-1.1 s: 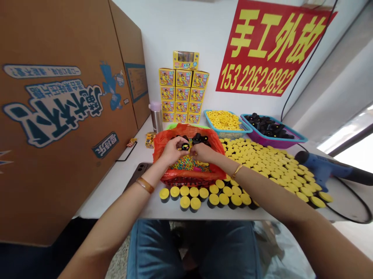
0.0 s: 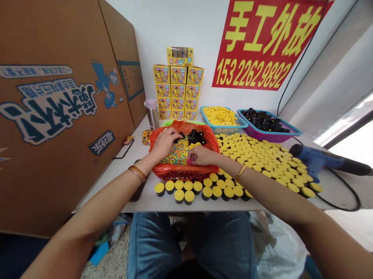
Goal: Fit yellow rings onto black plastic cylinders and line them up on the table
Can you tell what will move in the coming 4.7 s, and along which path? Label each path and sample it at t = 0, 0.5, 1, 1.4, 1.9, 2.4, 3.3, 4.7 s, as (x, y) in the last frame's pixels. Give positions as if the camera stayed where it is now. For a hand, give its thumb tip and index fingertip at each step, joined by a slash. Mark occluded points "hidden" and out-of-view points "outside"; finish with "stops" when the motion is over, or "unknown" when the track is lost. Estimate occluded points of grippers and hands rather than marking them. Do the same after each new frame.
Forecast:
black plastic cylinder: (180, 137) (170, 138) (178, 145) (179, 146) (177, 145) (178, 142) stops
small pink scoop: (190, 160) (178, 157) (184, 141) (185, 149) (187, 159) stops
yellow plastic ring cap: hidden hidden hidden hidden hidden (186, 151) (186, 138) (180, 140)
left hand: (177, 143)/(182, 140) (177, 142)/(174, 133) (185, 151)/(182, 143) (186, 154)/(184, 145) (183, 152)/(182, 143) (183, 148)/(181, 139) (187, 149)/(179, 137) (192, 145)/(192, 138)
right hand: (192, 163)/(189, 163) (181, 160)/(179, 161) (184, 144)/(182, 142) (183, 139)/(183, 142) (188, 155)/(185, 149) (187, 156)/(186, 152) (185, 134)/(187, 136) (183, 136)/(188, 146)

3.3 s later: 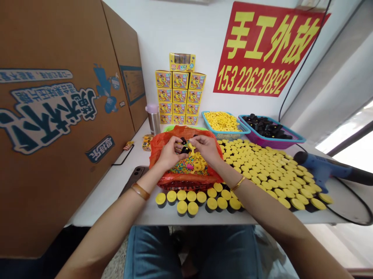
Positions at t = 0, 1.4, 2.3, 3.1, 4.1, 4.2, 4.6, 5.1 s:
black plastic cylinder: (184, 150) (183, 149) (191, 146) (191, 147) (188, 146) (186, 147) (200, 154) (277, 162)
yellow plastic ring cap: (190, 145) (184, 147) (193, 141) (191, 143) (193, 142) (191, 143) (202, 148) (285, 158)
left hand: (190, 157)/(182, 144) (197, 153)/(196, 145) (198, 149)/(192, 139) (194, 150)/(195, 143) (196, 150)/(195, 141) (195, 150)/(194, 141) (207, 164)/(203, 151) (226, 175)/(228, 146)
right hand: (188, 141)/(190, 143) (187, 143)/(191, 153) (193, 136)/(193, 145) (191, 143)/(191, 147) (191, 140)/(190, 144) (190, 141)/(192, 144) (201, 150)/(204, 150) (282, 165)/(281, 160)

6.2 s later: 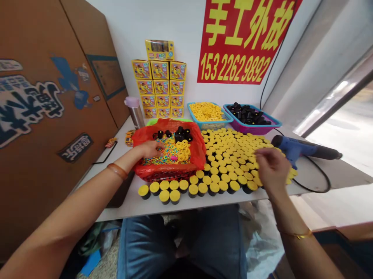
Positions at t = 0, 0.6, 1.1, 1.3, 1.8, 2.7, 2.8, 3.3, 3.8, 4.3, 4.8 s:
black plastic cylinder: hidden hidden (158, 132) (158, 136) (150, 139) (160, 143) (156, 141) (160, 142) (163, 144) (162, 141) (168, 143)
small pink scoop: (174, 158) (173, 158) (172, 158) (173, 157) (162, 151) (169, 149) (165, 162) stops
left hand: (162, 154)/(164, 150) (162, 136)/(164, 135) (163, 128)/(163, 128) (163, 133)/(163, 135) (162, 143)/(156, 137) (167, 149)/(165, 141) (165, 145)/(162, 138) (167, 147)/(165, 139) (170, 152)/(168, 137) (168, 144)/(166, 140) (175, 148)/(170, 140)
right hand: (258, 155)/(255, 153) (176, 161)/(173, 162) (174, 161)/(171, 160) (173, 157)/(172, 160) (164, 157)/(163, 151) (172, 151)/(170, 149) (173, 159)/(171, 154) (184, 161)/(180, 158) (167, 144)/(169, 143) (164, 133)/(165, 141) (166, 138)/(166, 141)

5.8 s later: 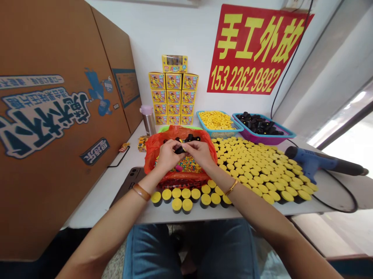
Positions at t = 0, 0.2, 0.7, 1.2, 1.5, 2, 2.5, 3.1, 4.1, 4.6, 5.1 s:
black plastic cylinder: (180, 150) (179, 149) (185, 149) (185, 152) (185, 151) (187, 153) (186, 150) (183, 148) hidden hidden hidden
left hand: (186, 153)/(183, 150) (185, 153)/(183, 148) (189, 153)/(187, 144) (193, 157)/(188, 145) (193, 157)/(186, 143) (191, 155)/(187, 152) (193, 158)/(181, 144) (189, 151)/(185, 143) (188, 149)/(183, 149) (177, 144)/(175, 144) unknown
right hand: (182, 146)/(184, 147) (181, 150)/(183, 146) (186, 139)/(184, 151) (183, 140)/(187, 153) (184, 139)/(188, 156) (185, 139)/(188, 156) (182, 146)/(185, 155) (187, 138)/(184, 154) unknown

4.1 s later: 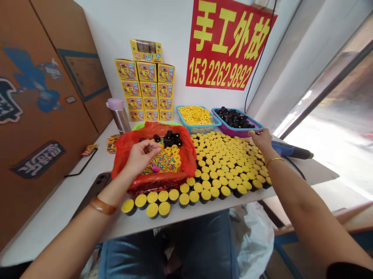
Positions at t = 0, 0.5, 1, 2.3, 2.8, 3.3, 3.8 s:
black plastic cylinder: hidden hidden hidden (138, 145) (153, 154) (152, 155) (144, 147)
small pink scoop: (156, 169) (156, 169) (156, 169) (156, 167) (160, 150) (163, 147) (161, 165)
left hand: (163, 150)/(158, 149) (152, 144)/(150, 144) unknown

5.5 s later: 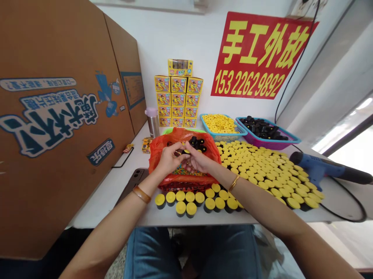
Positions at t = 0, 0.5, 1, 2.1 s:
black plastic cylinder: (184, 151) (187, 144) (188, 146) (189, 150)
yellow plastic ring cap: (186, 150) (186, 141) (186, 142) (189, 144)
left hand: (189, 154)/(186, 151) (193, 143)/(192, 149) (193, 147)/(191, 141) (192, 156)/(194, 143)

